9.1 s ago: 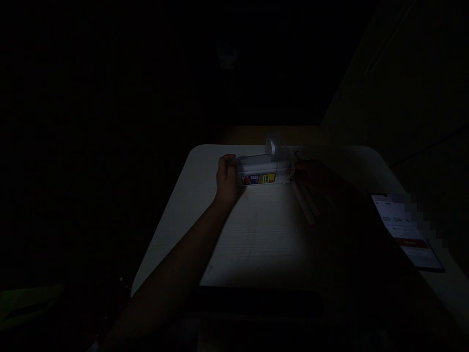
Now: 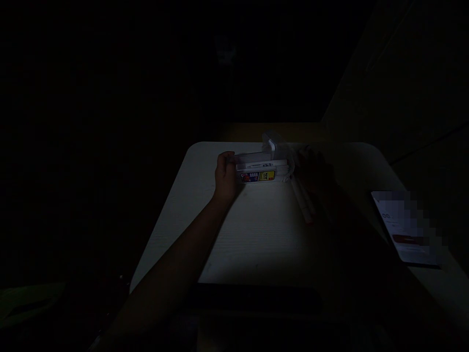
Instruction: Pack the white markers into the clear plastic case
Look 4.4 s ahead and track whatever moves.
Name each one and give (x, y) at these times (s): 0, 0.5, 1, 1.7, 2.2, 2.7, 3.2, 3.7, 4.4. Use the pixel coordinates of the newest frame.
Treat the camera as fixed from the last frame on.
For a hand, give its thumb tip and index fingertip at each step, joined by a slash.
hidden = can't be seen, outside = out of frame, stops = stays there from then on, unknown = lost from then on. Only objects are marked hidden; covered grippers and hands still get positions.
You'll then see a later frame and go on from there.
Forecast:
right hand: (294, 166)/(297, 151) (295, 165)/(301, 153) (295, 166)/(304, 156) (292, 167)/(300, 152) (291, 169)/(286, 159) (292, 168)/(288, 158) (291, 169)/(288, 159) (290, 170)/(290, 168) (297, 164)/(304, 166)

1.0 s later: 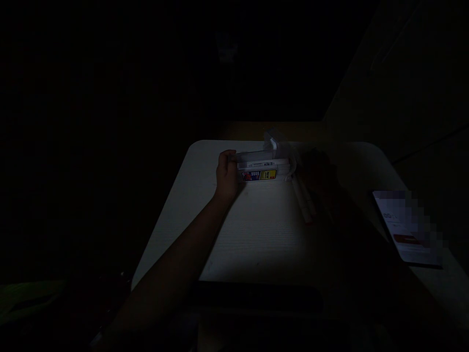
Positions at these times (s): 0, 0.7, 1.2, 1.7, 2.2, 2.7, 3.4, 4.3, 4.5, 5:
right hand: (297, 165)/(306, 154) (294, 166)/(302, 151) (293, 167)/(288, 158) (293, 167)/(289, 157) (293, 168)/(290, 158) (292, 169)/(291, 167) (299, 163)/(305, 165) (294, 165)/(298, 160) (297, 162)/(300, 158) (297, 162)/(310, 151)

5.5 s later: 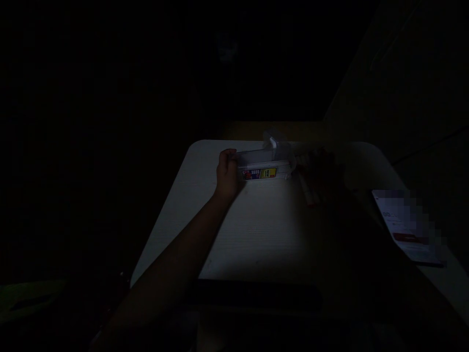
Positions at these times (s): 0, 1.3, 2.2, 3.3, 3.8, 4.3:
white marker: (300, 154) (285, 162) (267, 163) hidden hidden hidden
white marker: hidden hidden hidden hidden (310, 164) (323, 151)
right hand: (299, 164)/(312, 153) (301, 166)/(294, 167) (295, 172)/(287, 170) (296, 168)/(293, 165) (324, 163)/(319, 158) (352, 158)/(351, 157)

